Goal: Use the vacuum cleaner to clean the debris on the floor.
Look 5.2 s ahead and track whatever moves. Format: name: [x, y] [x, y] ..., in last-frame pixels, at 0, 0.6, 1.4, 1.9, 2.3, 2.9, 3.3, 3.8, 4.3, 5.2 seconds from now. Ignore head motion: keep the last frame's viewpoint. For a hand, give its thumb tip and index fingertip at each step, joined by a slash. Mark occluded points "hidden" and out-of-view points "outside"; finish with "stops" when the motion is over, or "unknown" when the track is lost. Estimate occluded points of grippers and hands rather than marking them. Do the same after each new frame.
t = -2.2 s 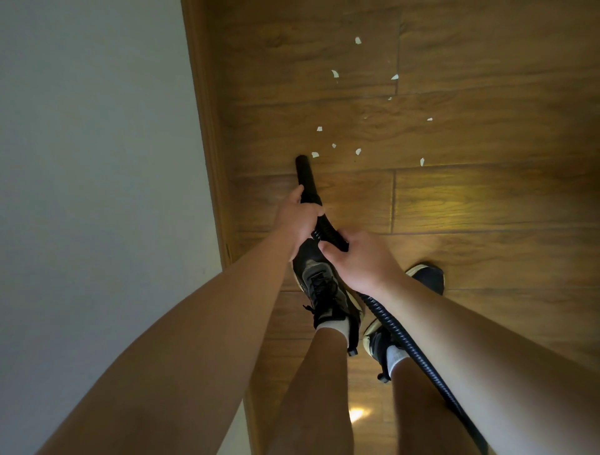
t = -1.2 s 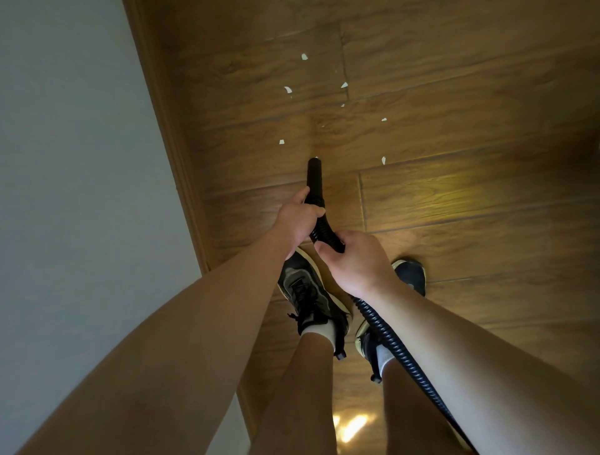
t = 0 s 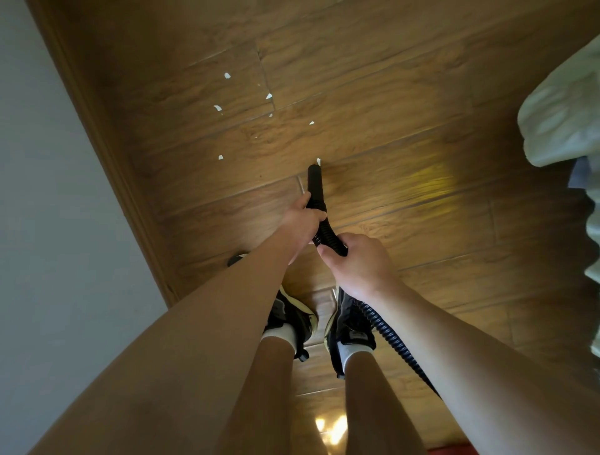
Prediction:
black vacuum hose with nozzle: [317, 198] [327, 176] [292, 160] [261, 166] [234, 174] [228, 166] [250, 136] [270, 115] [267, 92] [223, 80]
left hand: [321, 217]/[307, 194] [332, 196]/[314, 174] [308, 179]/[286, 160] [279, 183]/[258, 166] [256, 191]/[234, 177] [248, 180]/[229, 169] [271, 152]/[252, 141] [291, 136]/[270, 125] [287, 113]/[267, 103] [246, 97]/[227, 92]
right hand: [321, 243]/[329, 261] [339, 221]/[349, 240] [310, 201]/[316, 216] [281, 206]/[289, 220] [257, 211]/[264, 223] [246, 201]/[254, 214] [269, 173]/[282, 190] [287, 148]/[301, 170] [286, 124]/[297, 144] [243, 104]/[257, 121]

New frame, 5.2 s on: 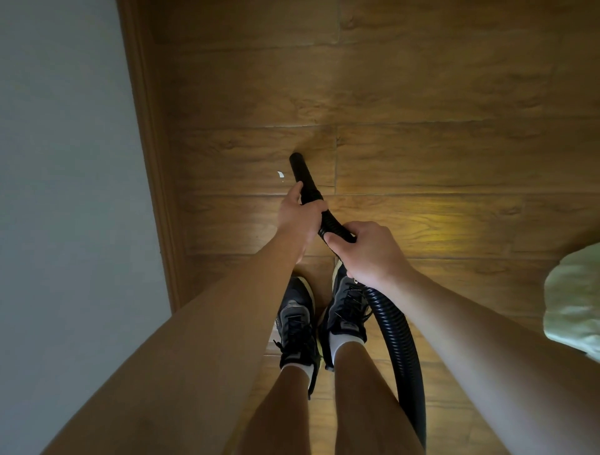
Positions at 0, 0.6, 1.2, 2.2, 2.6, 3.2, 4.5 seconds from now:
black vacuum hose with nozzle: [308, 188] [294, 209] [246, 240] [212, 314] [210, 361] [222, 421] outside
left hand: [324, 205]/[302, 182] [311, 222]/[288, 202] [265, 253]/[245, 230] [232, 320]/[210, 301] [230, 365]/[207, 341] [242, 419]/[219, 394] outside
right hand: [328, 233]/[335, 251] [313, 249]/[323, 265] [263, 282]/[275, 295] [233, 354]/[245, 357] [231, 405]/[244, 401] outside outside

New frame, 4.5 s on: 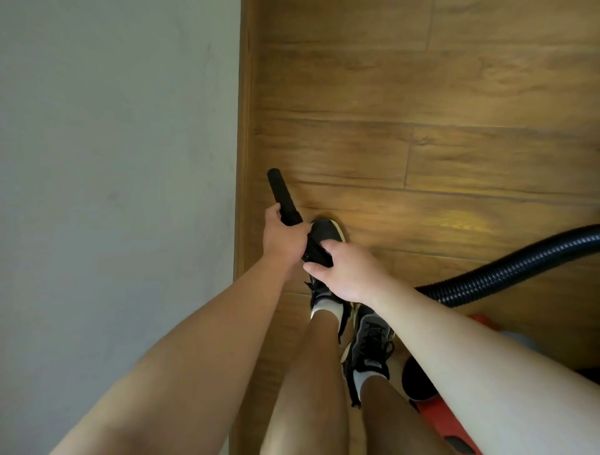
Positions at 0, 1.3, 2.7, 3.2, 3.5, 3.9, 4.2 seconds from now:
black vacuum hose with nozzle: [288, 208] [281, 349] [329, 381] [334, 388] [337, 387] [341, 381] [342, 373]
left hand: [307, 225]/[281, 204] [298, 341]/[275, 314] [339, 382]/[315, 352] [343, 389]/[316, 360] [344, 389]/[320, 359] [348, 384]/[324, 356] [347, 378]/[325, 349]
right hand: [305, 259]/[318, 251] [297, 391]/[307, 381] [380, 434]/[390, 405] [448, 454]/[459, 449] [457, 449]/[481, 453] [450, 439]/[485, 450] [449, 436]/[486, 449]

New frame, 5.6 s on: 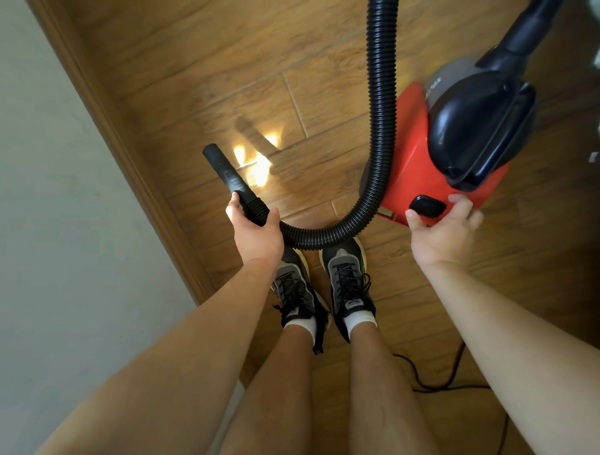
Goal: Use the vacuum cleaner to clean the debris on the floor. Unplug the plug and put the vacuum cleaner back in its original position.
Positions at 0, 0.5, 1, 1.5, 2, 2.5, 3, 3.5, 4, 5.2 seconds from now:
black vacuum hose with nozzle: [244, 192] [231, 192] [197, 204] [199, 200] [207, 135] stops
left hand: [271, 211]/[235, 195] [259, 206]/[218, 190] [224, 204]/[173, 205] [219, 204]/[197, 192] [207, 168]/[192, 138] [49, 87]/[49, 43] unknown
right hand: [408, 212]/[449, 198] [372, 198]/[394, 173] [316, 148]/[323, 110] [292, 139]/[296, 100] [288, 128]/[295, 94] [233, 54]/outside unknown

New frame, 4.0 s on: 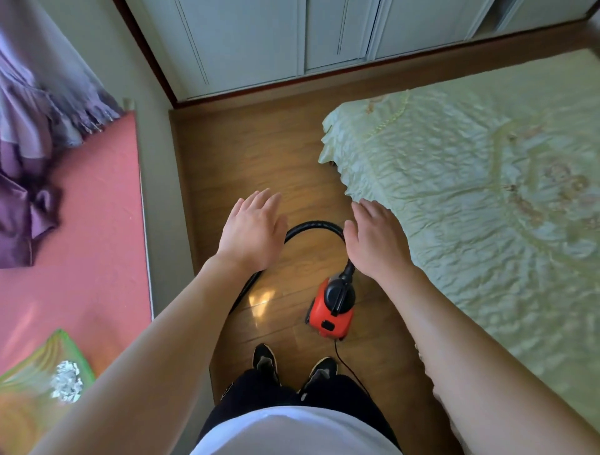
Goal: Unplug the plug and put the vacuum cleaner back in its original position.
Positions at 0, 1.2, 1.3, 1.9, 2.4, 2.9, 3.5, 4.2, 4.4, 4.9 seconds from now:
left hand: [283, 214]/[278, 193] [418, 208]/[434, 189] [436, 228]/[453, 208] [571, 442]/outside outside outside outside unknown
right hand: [352, 220]/[359, 207] [477, 277]/[501, 277] [495, 309]/[523, 309] outside outside outside outside unknown

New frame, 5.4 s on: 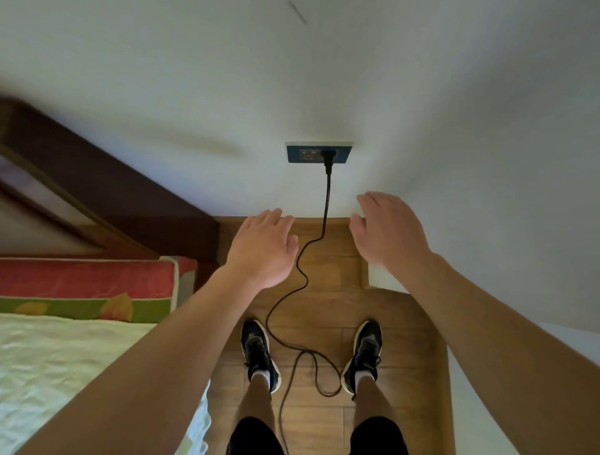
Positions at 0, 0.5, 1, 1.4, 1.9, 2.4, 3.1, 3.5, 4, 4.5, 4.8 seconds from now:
black power cord with plug: [328, 159] [328, 159] [328, 159] [327, 158] [326, 159] [326, 160] [324, 202] [324, 220] [326, 215] [315, 241] [279, 287]
left hand: [297, 232]/[293, 212] [324, 224]/[315, 206] [327, 216]/[324, 220] [325, 221]/[324, 227] [323, 225]/[323, 230] [319, 225]/[320, 230] [314, 260]/[310, 274] [314, 279]/[314, 289] [317, 277]/[317, 280] [317, 297]/[322, 299] [301, 335]/[306, 337]
right hand: [356, 214]/[362, 199] [349, 201]/[355, 189] [346, 191]/[350, 182] [333, 163]/[329, 179] [330, 163]/[321, 172] [331, 162]/[322, 171] [324, 207]/[316, 217] [328, 222]/[319, 233] [323, 214]/[316, 219] [309, 235]/[306, 247] [277, 275]/[275, 289]

